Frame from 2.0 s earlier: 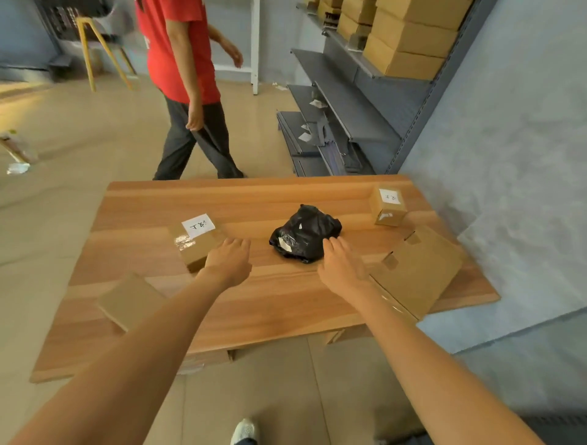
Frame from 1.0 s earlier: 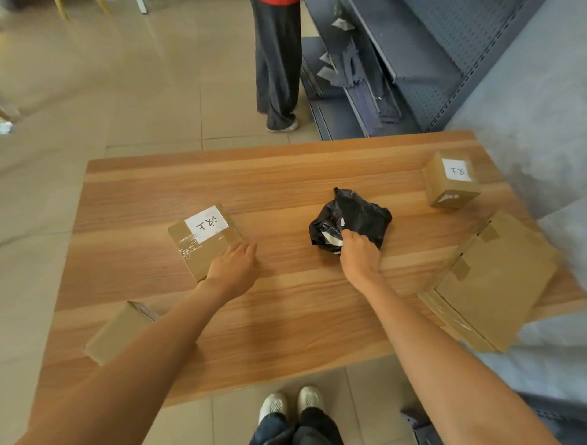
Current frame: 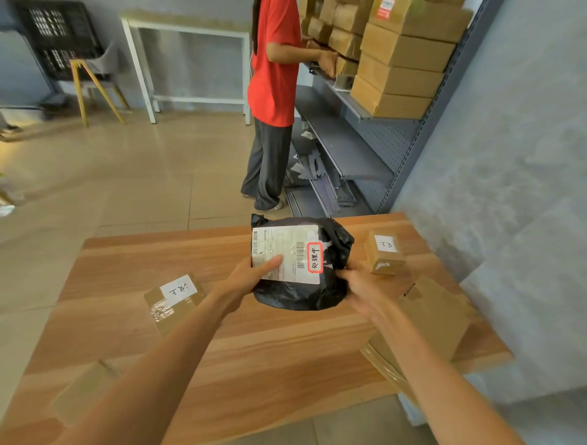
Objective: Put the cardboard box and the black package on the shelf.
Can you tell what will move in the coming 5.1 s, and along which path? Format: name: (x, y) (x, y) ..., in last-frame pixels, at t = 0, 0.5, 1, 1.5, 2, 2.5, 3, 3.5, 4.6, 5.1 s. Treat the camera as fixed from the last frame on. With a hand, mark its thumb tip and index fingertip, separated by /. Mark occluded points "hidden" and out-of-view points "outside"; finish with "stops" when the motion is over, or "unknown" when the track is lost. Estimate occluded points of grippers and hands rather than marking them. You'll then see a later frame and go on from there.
black plastic package: (301, 262) (305, 269) (334, 264) (407, 260) (493, 340) outside hidden hidden hidden hidden
left hand: (283, 256)/(281, 256) (289, 243)/(285, 240) (336, 234)/(306, 212) (345, 241)/(344, 203) (393, 283)/(403, 249) (544, 428)/(561, 405) unknown
right hand: (327, 273)/(317, 258) (333, 254)/(342, 236) (350, 245)/(343, 260) (439, 252)/(427, 257) (549, 356)/(512, 357) outside unknown

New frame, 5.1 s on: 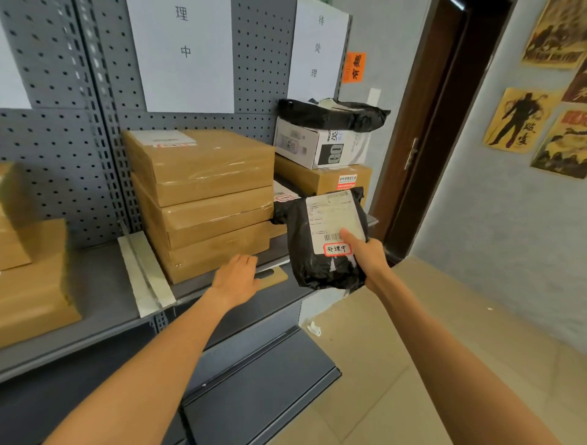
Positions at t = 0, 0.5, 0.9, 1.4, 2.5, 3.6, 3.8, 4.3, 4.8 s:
black plastic package: (327, 239) (309, 188) (298, 180) (289, 190) (320, 192) hidden hidden hidden hidden
left hand: (259, 275)/(254, 258) (271, 280)/(265, 251) (266, 281)/(265, 251) (263, 286)/(263, 255) (176, 293)/(154, 266) unknown
right hand: (338, 232)/(339, 239) (318, 182)/(318, 184) (298, 171)/(297, 177) (283, 174)/(294, 180) (262, 226)/(250, 201) unknown

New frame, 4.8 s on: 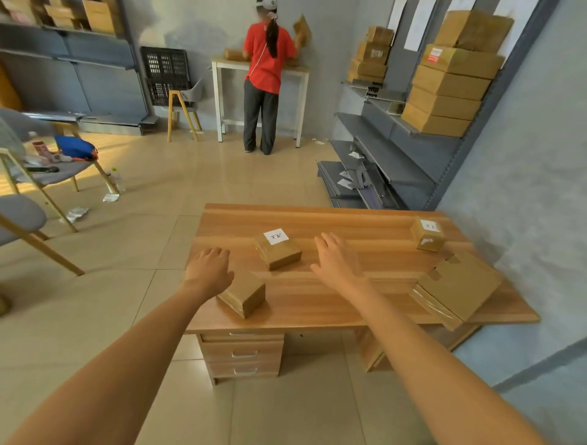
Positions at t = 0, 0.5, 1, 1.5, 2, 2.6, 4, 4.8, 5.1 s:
small cardboard box with barcode label: (242, 293) (242, 293) (235, 284) (249, 257) (258, 237) (271, 223) (479, 270) outside hidden
left hand: (233, 268)/(227, 252) (196, 293)/(191, 278) (194, 304)/(188, 293) (225, 263)/(208, 244) (243, 227)/(241, 226) (266, 211)/(257, 184) (407, 226)/(412, 208) outside outside
right hand: (311, 260)/(316, 232) (238, 292)/(248, 270) (233, 297)/(241, 274) (256, 230)/(263, 244) (280, 209)/(274, 227) (279, 208)/(290, 200) (532, 259)/(519, 277) unknown

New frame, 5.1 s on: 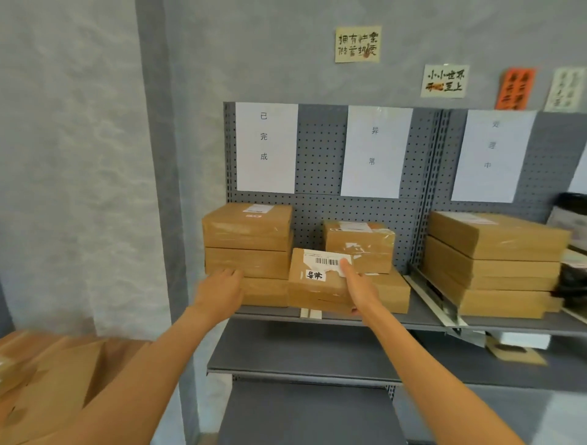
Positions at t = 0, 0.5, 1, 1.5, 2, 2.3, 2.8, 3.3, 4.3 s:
small cardboard box with barcode label: (320, 280) (371, 295) (369, 276) (360, 259) (358, 261) (346, 264) (352, 263) (350, 263) hidden
left hand: (240, 283)/(237, 278) (303, 290)/(301, 278) (315, 281)/(315, 271) (323, 272)/(322, 261) (324, 280)/(322, 274) (322, 282)/(318, 279) (320, 278)/(319, 269) (286, 293)/(282, 288) outside
right hand: (344, 257)/(345, 274) (394, 273)/(402, 289) (386, 257)/(397, 276) (374, 243)/(382, 256) (372, 254)/(373, 256) (360, 271)/(362, 269) (366, 270)/(371, 275) (346, 292)/(352, 287) (71, 337)/(76, 315)

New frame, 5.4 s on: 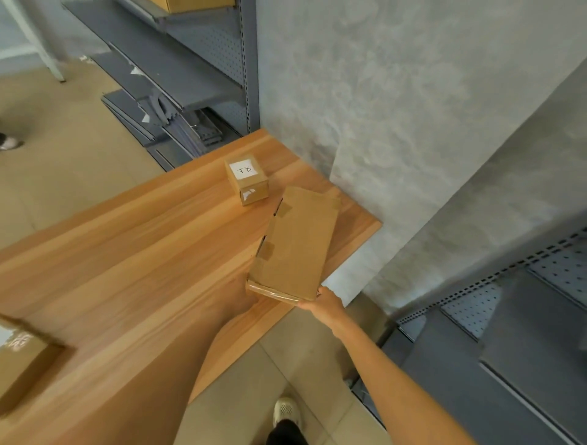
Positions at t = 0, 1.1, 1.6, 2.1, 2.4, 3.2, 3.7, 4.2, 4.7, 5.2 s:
large flat cardboard box: (295, 244) (326, 208) (339, 163) (382, 174) (403, 166) outside hidden hidden hidden hidden
left hand: (261, 290)/(257, 272) (332, 182)/(301, 101) outside/(256, 1) outside (332, 9)/(327, 20) unknown
right hand: (298, 302)/(306, 291) (446, 123)/(416, 159) (430, 202)/(424, 172) (512, 185)/(487, 171) outside/(568, 135) unknown

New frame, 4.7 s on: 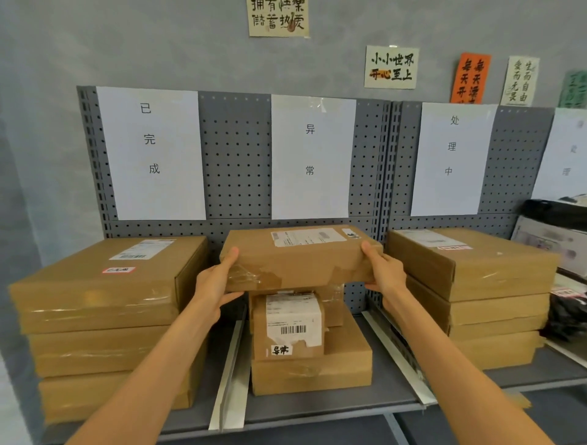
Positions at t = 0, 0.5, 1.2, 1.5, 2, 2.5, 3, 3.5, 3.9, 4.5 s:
left hand: (239, 248)/(236, 258) (242, 243)/(239, 257) (162, 313)/(163, 297) outside unknown
right hand: (363, 243)/(369, 251) (358, 240)/(368, 254) (269, 301)/(276, 273) (136, 411)/(145, 382) outside outside outside outside outside outside

